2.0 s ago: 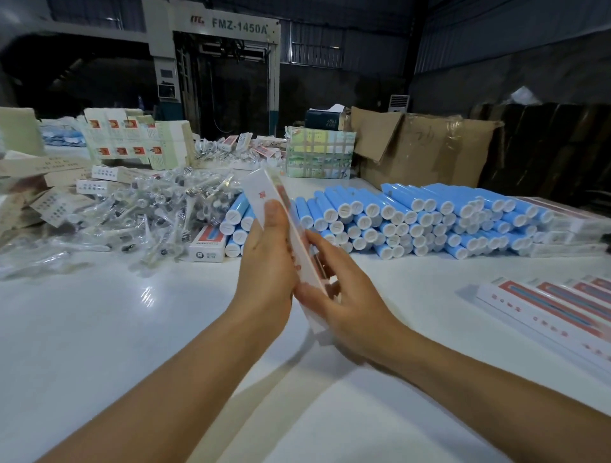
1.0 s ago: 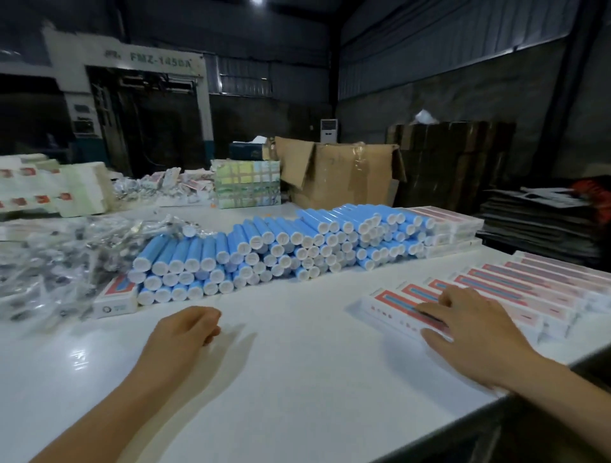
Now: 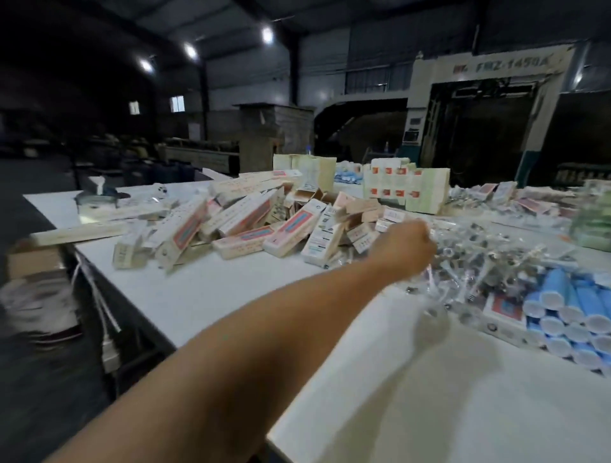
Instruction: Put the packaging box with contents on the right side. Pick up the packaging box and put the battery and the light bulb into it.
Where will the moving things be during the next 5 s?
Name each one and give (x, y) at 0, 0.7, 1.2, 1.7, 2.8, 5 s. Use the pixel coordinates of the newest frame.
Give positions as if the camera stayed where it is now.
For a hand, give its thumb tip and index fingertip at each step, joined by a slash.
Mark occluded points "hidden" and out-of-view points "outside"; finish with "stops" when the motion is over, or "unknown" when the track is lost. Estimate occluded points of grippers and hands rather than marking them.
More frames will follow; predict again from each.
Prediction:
white and red packaging box: (294, 227) (387, 261) (552, 322) outside outside hidden

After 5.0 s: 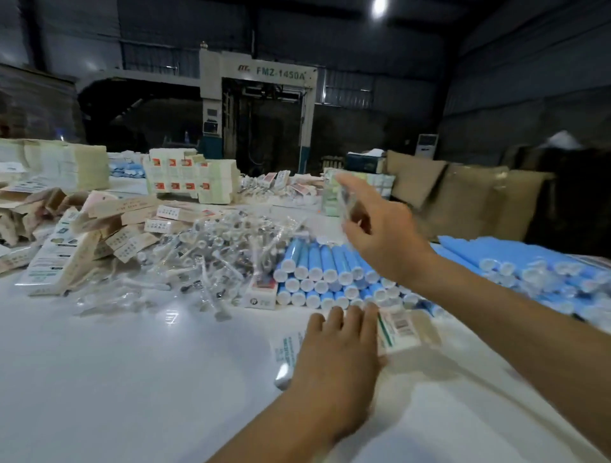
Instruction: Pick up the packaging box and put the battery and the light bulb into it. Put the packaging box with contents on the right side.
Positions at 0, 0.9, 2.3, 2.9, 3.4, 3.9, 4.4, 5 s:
white and red packaging box: hidden (349, 331) (364, 344) (355, 346) (355, 348) (343, 348) (373, 304) (412, 302)

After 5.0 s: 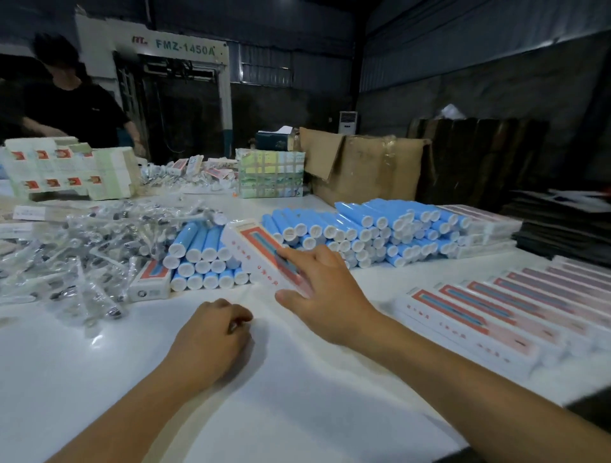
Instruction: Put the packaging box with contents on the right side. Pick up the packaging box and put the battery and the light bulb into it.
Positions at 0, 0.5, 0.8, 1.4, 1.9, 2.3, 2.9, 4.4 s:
white and red packaging box: (275, 262) (490, 330) (488, 322) hidden hidden hidden (454, 320) (454, 320)
white and red packaging box: outside outside outside outside (53, 292) (147, 297) (250, 303) (251, 335)
left hand: (241, 322)/(252, 314) (241, 337)/(257, 329) (250, 327)/(260, 320) (220, 323)/(238, 313) unknown
right hand: (273, 284)/(276, 235) (462, 329)/(455, 301) (431, 303)/(428, 294) (251, 333)/(239, 345) unknown

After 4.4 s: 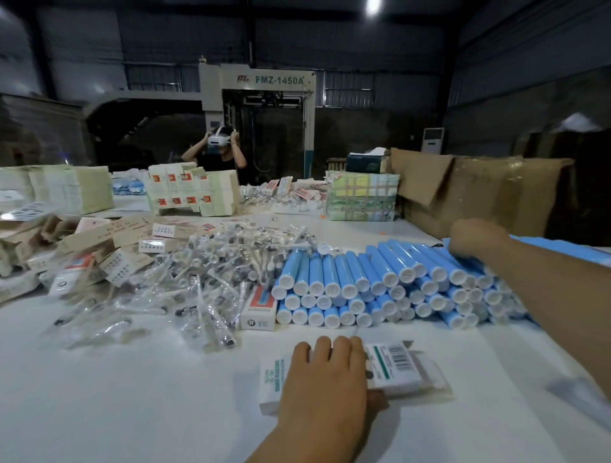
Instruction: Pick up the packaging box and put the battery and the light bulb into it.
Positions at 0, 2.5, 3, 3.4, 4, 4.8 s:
white and red packaging box: (342, 376) (329, 360) (340, 363) (334, 350) (333, 355) (332, 374)
light bulb in clear wrapper: hidden (381, 257) (435, 335) hidden hidden hidden
left hand: (389, 389)/(357, 327) (370, 362)/(343, 307) (384, 402)/(354, 348) (374, 370)/(340, 325) (387, 357)/(348, 302) (397, 382)/(360, 321)
right hand: (458, 244)/(460, 245) (390, 235)/(390, 231) (435, 321)/(448, 330) (435, 333)/(439, 336) (416, 351)/(406, 341) (416, 360)/(401, 352)

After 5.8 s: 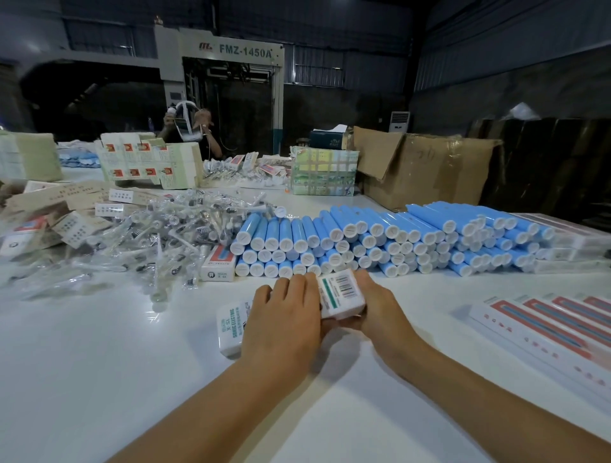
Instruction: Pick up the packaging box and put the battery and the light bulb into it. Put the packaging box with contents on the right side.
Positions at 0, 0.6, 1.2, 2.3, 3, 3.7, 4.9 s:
white and red packaging box: (290, 310) (297, 309) (286, 315) (300, 251) (389, 278) (607, 357) hidden
white and red packaging box: (55, 196) (55, 196) (55, 196) (55, 196) hidden hidden (49, 184)
left hand: (344, 312)/(311, 263) (327, 331)/(300, 284) (332, 331)/(302, 291) (321, 247)/(315, 247) (282, 277)/(293, 282) (306, 309)/(317, 311) (88, 210)/(91, 208)
right hand: (350, 272)/(324, 288) (355, 279)/(333, 274) (332, 299)/(330, 263) (331, 270)/(341, 241) (375, 289)/(368, 247) (507, 310)/(501, 292) (311, 306)/(303, 309)

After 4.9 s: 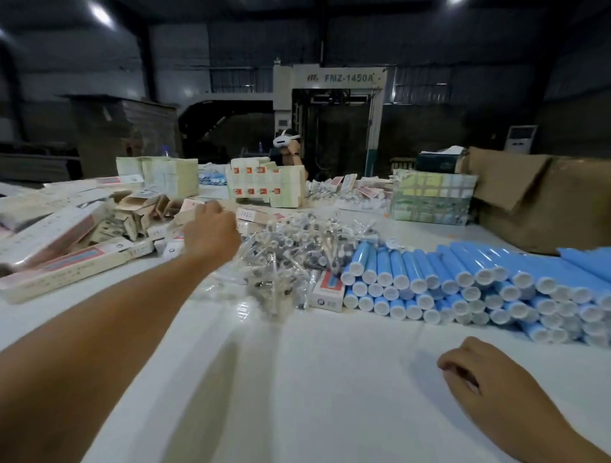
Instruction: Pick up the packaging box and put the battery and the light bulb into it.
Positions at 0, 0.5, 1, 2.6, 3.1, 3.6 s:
white and red packaging box: (215, 212) (259, 229) (389, 279) (395, 359) (370, 349) hidden
light bulb in clear wrapper: hidden hidden hidden hidden (343, 239) (373, 237)
right hand: (437, 364)/(426, 364) (434, 360)/(425, 354) (444, 358)/(435, 364) (541, 305)/(540, 308) (344, 256)/(354, 255) (397, 251)/(401, 242)

